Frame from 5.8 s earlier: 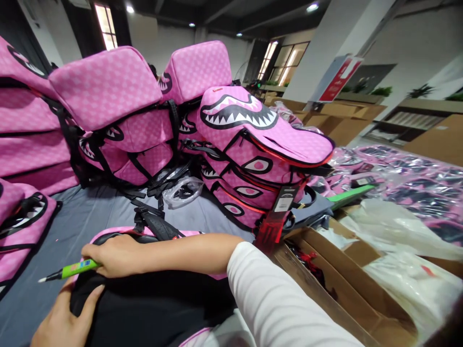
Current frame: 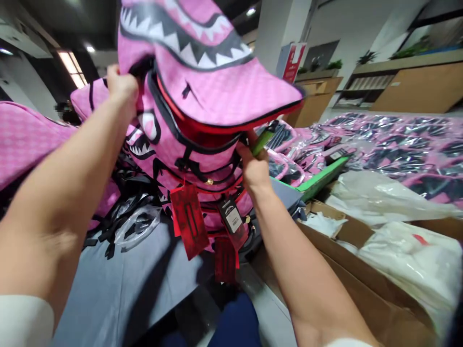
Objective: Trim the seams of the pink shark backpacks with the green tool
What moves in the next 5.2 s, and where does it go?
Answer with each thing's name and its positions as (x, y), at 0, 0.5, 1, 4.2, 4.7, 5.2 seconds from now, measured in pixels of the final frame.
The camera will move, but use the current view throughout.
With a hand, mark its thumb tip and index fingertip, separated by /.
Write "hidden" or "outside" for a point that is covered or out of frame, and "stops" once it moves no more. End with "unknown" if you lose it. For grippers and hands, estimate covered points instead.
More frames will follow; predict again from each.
pink shark backpack: (199, 92) (198, 120) (195, 117) hidden hidden (194, 113)
green trimming tool: (262, 142) (257, 147) (254, 188) (379, 344) (366, 319) outside
clear glass tea bottle: hidden hidden hidden hidden (264, 270) (328, 346)
blue and silver bottle lid: hidden hidden hidden hidden (258, 267) (327, 340)
cardboard box of red tags: (354, 289) (354, 289) (354, 289) (344, 291) (344, 282) (337, 311)
right hand: (239, 144)/(240, 129) (241, 152)/(239, 154) (255, 188)/(249, 179) (367, 331)/(368, 334) (364, 319)/(361, 318) outside/(325, 330)

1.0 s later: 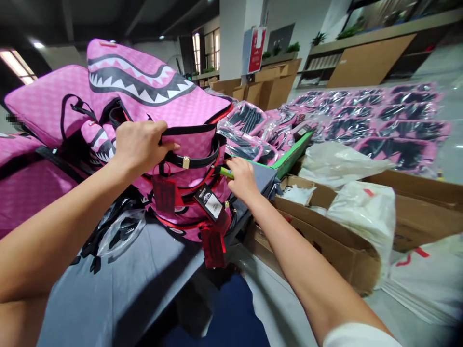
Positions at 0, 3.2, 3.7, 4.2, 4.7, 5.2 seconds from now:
green trimming tool: (227, 173) (349, 285) (337, 267) (335, 308) (323, 320) (240, 346)
clear glass tea bottle: hidden hidden (253, 247) (305, 300) (276, 307) outside
blue and silver bottle lid: hidden hidden (247, 245) (302, 295) (278, 277) (217, 334)
cardboard box of red tags: (318, 246) (320, 249) (318, 242) (315, 267) stops
right hand: (228, 173)/(221, 166) (339, 277)/(340, 280) (336, 268)/(334, 267) (329, 297)/(304, 286) (305, 313)/(278, 297) outside/(213, 322)

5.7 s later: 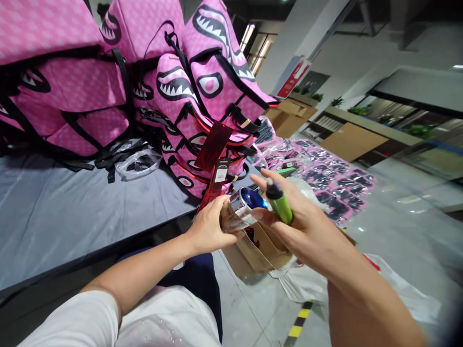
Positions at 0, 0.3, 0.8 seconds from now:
green trimming tool: (279, 203) (263, 211) (250, 210)
clear glass tea bottle: (235, 213) (230, 216) (228, 219)
right hand: (248, 208)/(243, 177) (241, 214)/(228, 190) (244, 214)/(231, 191)

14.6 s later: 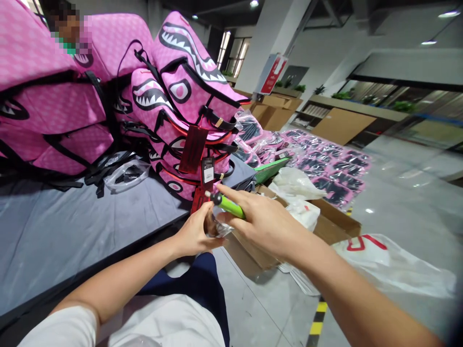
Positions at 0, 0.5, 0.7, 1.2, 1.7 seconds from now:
green trimming tool: (230, 206) (229, 210) (222, 197) (262, 229) (254, 264)
clear glass tea bottle: (216, 224) (218, 226) (219, 220) (234, 210) (248, 247)
blue and silver bottle lid: hidden hidden hidden (227, 183) (258, 237)
left hand: (227, 243)/(221, 209) (234, 240)/(223, 216) (238, 239)/(223, 213) (241, 212)/(232, 199) (264, 255)/(263, 213)
right hand: (230, 216)/(212, 190) (233, 217)/(216, 194) (228, 208)/(224, 201) (249, 221)/(238, 214) (249, 254)/(240, 242)

